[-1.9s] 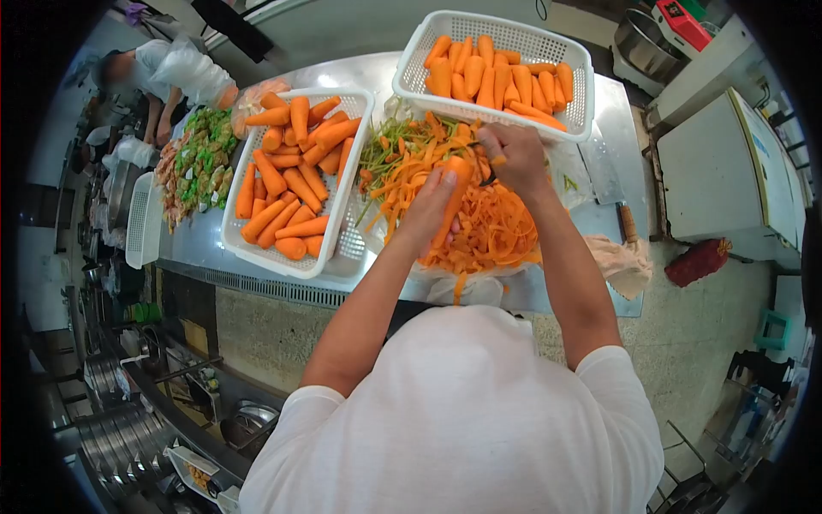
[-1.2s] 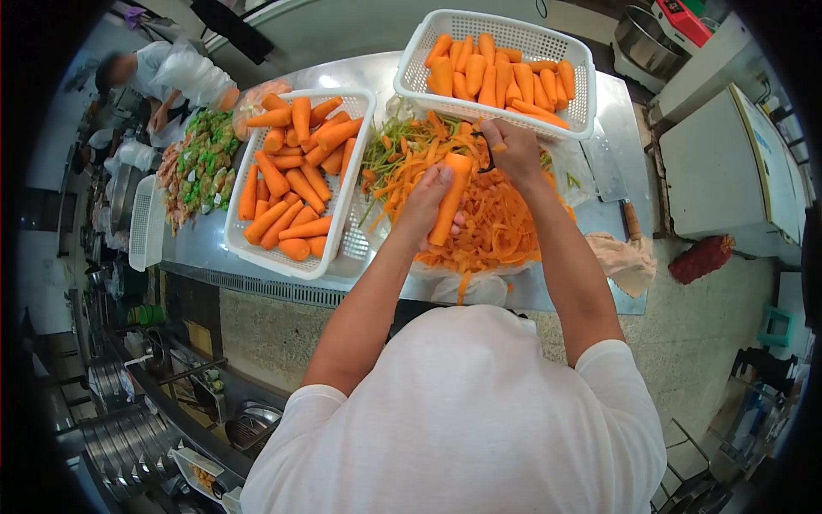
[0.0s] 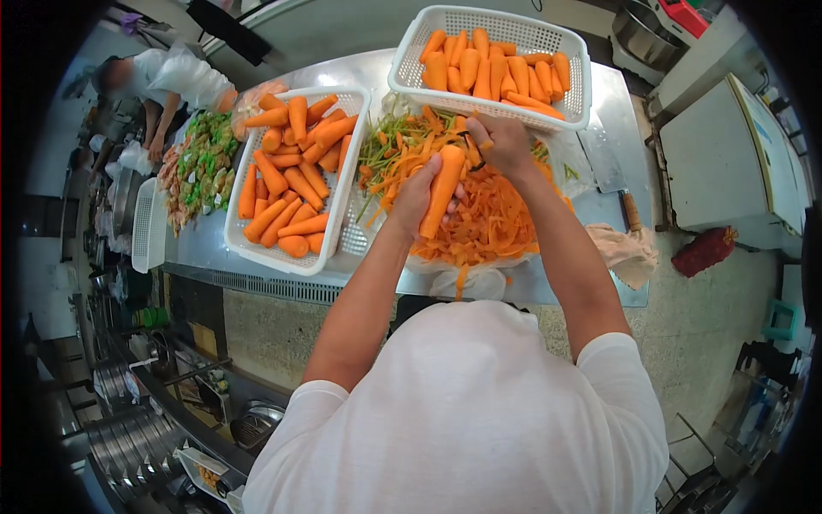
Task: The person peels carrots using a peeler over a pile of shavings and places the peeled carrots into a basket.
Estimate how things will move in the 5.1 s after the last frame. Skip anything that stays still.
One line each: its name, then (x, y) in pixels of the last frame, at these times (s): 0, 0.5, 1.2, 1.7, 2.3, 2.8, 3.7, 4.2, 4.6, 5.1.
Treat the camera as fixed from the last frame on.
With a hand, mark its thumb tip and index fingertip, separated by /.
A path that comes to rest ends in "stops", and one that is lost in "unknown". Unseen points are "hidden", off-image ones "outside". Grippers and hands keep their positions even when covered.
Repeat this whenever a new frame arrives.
black vegetable peeler: (473, 150) (490, 156) (470, 204) (451, 200) (482, 127) (480, 137) (463, 177) (436, 204) (451, 192) (440, 207)
thick orange carrot: (442, 191) (434, 195) (440, 166) (435, 186) (443, 185) (439, 180) (434, 181) stops
left hand: (441, 157)/(458, 168) (429, 161)/(450, 173) (424, 134)/(452, 142) (429, 147)/(450, 157) (438, 156)/(456, 167) (435, 149)/(455, 157) (433, 150)/(451, 154) (437, 149)/(456, 144) (436, 149)/(457, 152) (433, 153)/(449, 152)
right hand: (466, 124)/(472, 136) (488, 126)/(496, 137) (456, 163)/(455, 153) (436, 149)/(439, 141) (469, 112)/(470, 112) (477, 111)/(474, 110) (445, 141)/(445, 134) (427, 165)/(427, 153) (439, 150)/(441, 143) (424, 177)/(426, 163)

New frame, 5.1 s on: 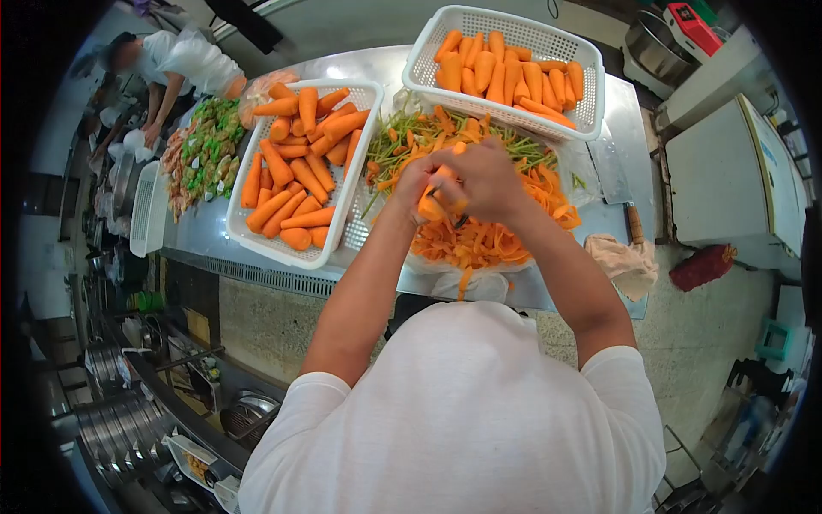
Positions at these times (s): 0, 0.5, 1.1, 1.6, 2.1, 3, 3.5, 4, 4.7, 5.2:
black vegetable peeler: (451, 209) (517, 150) (516, 196) (560, 206) (542, 204) (524, 188) (494, 180) (487, 178) (491, 168) (491, 161)
thick orange carrot: (439, 186) (427, 188) (453, 138) (532, 88) stops
long tapered orange carrot: (308, 218) (308, 218) (308, 218) (308, 218) (308, 218) (353, 180) (464, 209) (461, 212) stops
left hand: (445, 154)/(461, 154) (431, 155)/(463, 156) (436, 103)/(444, 107) (471, 274)/(459, 264) (430, 183)/(422, 168) (342, 145)/(358, 145) (461, 173)/(475, 176) (464, 169)/(474, 176) (458, 167)/(468, 178) (455, 164)/(470, 175)
right hand: (437, 178)/(439, 165) (513, 126)/(516, 130) (514, 164)/(514, 172) (568, 178)/(557, 184) (547, 174)/(539, 183) (527, 155)/(524, 167) (494, 144)/(499, 156) (489, 138)/(494, 150) (486, 133)/(494, 147) (487, 123)/(493, 139)

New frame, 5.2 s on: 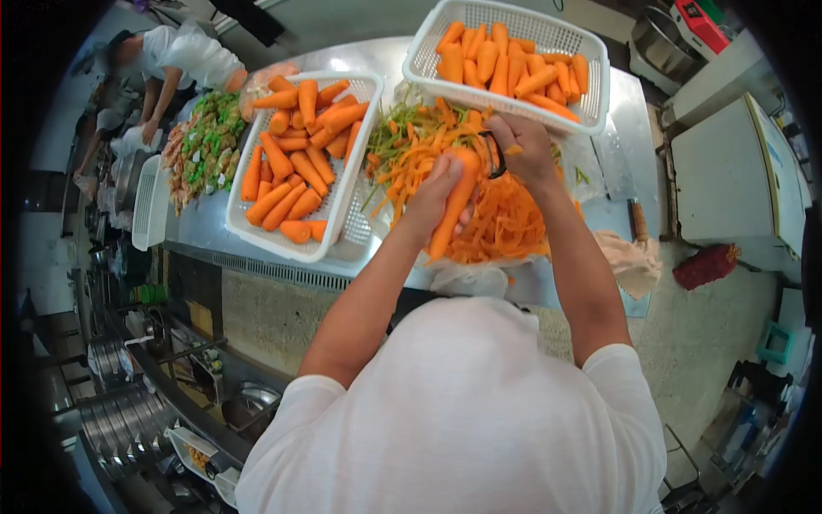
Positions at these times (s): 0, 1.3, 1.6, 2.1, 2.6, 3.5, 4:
black vegetable peeler: (492, 154) (482, 169) (522, 145) (511, 177) (508, 126) (503, 126) (497, 134)
long tapered orange carrot: (455, 202) (451, 201) (445, 185) (449, 151) (458, 187) (454, 178) (452, 172)
left hand: (454, 157)/(470, 168) (448, 159)/(468, 178) (465, 148)/(458, 139) (429, 116)/(466, 129) (454, 154)/(479, 165) (452, 148)/(469, 155) (449, 143)/(469, 148)
right hand: (488, 115)/(494, 131) (482, 133)/(492, 146) (521, 120)/(521, 126) (509, 136)/(506, 136) (501, 111)/(500, 107) (495, 107)/(494, 107) (491, 107)/(491, 106)

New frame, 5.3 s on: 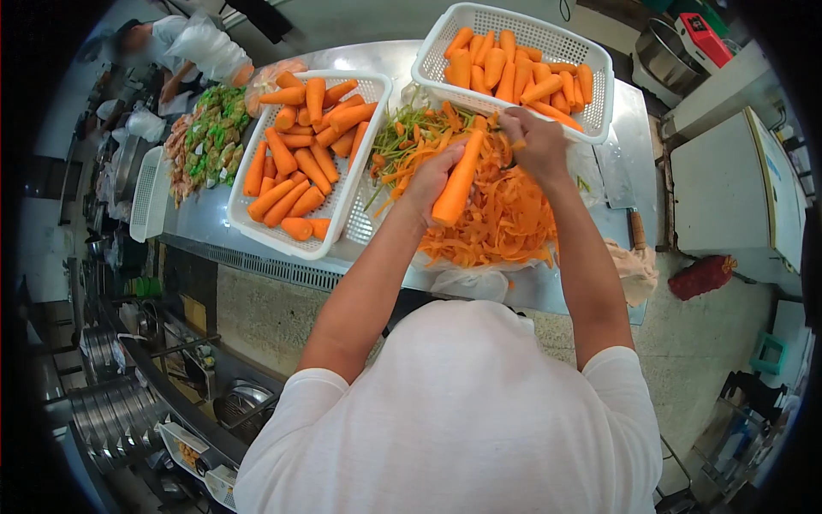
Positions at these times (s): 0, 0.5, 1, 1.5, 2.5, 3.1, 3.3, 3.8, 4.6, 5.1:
black vegetable peeler: (502, 146) (505, 144) (517, 134) (500, 144) (515, 142) (494, 172) (532, 138) (544, 171) (567, 212) (498, 161)
long tapered orange carrot: (460, 177) (456, 185) (460, 184) (461, 185) (453, 186) (462, 193) (458, 189) (487, 67) (507, 76) (507, 76)
left hand: (458, 146)/(476, 145) (458, 150)/(478, 158) (465, 152)/(487, 156) (466, 153)/(488, 165) (448, 157)/(470, 155) (463, 161)/(482, 157) (459, 165)/(477, 159) (467, 65)/(481, 62) (280, 205)/(269, 185) (279, 207)/(269, 186)
right hand: (502, 120)/(503, 117) (510, 111)/(514, 109) (517, 110)/(522, 111) (493, 120)/(490, 120) (514, 114)/(519, 116) (483, 146)/(488, 135) (528, 115)/(535, 114) (553, 145)/(550, 149) (554, 207)/(562, 194) (477, 176)/(507, 163)

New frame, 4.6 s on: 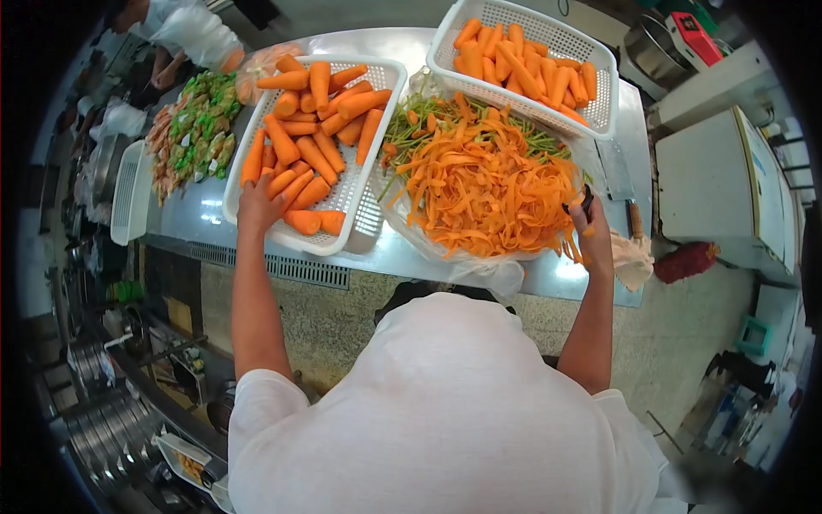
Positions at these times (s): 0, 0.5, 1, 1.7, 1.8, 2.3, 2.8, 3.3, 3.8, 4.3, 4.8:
black vegetable peeler: (583, 206) (512, 154) (567, 195) (564, 181) (543, 169) (514, 156) (500, 154) (504, 137) (500, 143) stops
slim orange carrot: (280, 184) (280, 184) (270, 184) (362, 178) (426, 184) (486, 200) (478, 188) stops
left hand: (282, 197)/(269, 176) (282, 199)/(270, 177) (276, 196)/(261, 180) (328, 164)/(329, 144) (398, 152)/(426, 150) (488, 168)/(497, 176) (475, 146)/(486, 149) (485, 156)/(490, 156) (480, 158)/(484, 162) (481, 155)/(488, 156) (480, 151)/(487, 155)
right hand: (574, 201)/(576, 188) (493, 167)/(521, 156) (542, 203)/(568, 179) (560, 190)/(567, 178) (540, 183)/(546, 161) (517, 139)/(525, 150) (498, 123)/(506, 139) (503, 109)/(516, 133) (500, 117)/(513, 142) (505, 113)/(517, 137) (505, 112)/(516, 137)

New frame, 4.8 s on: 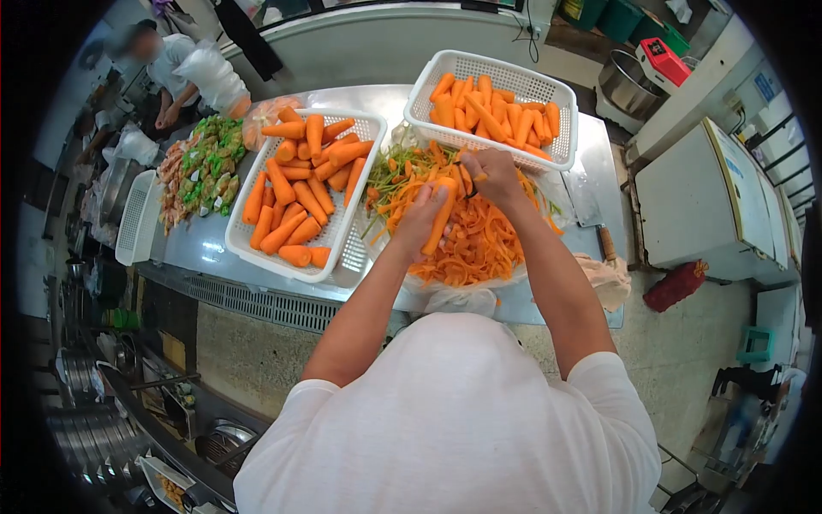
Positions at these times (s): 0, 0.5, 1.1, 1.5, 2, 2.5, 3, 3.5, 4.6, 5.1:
black vegetable peeler: (466, 180) (466, 177) (487, 183) (503, 182) (478, 195) (468, 171) (512, 200) (528, 236) (462, 226) (455, 216)
slim orange carrot: (439, 216) (437, 217) (438, 217) (448, 166) (436, 185) (440, 190) (459, 148) (460, 154) (450, 220) (437, 206)
left hand: (441, 184)/(450, 189) (437, 186)/(447, 190) (441, 186)/(450, 194) (427, 154)/(434, 149) (424, 167)/(447, 177) (444, 177)/(451, 185) (440, 138)/(441, 138) (440, 163)/(443, 147) (449, 186)/(467, 199) (433, 186)/(450, 194)
right hand: (464, 151)/(477, 173) (464, 151)/(474, 172) (487, 162)/(499, 185) (507, 157)/(512, 178) (469, 169)/(483, 179) (454, 145)/(456, 153) (512, 191)/(519, 192) (531, 230)/(540, 234) (450, 204)/(471, 205) (442, 199)/(457, 199)

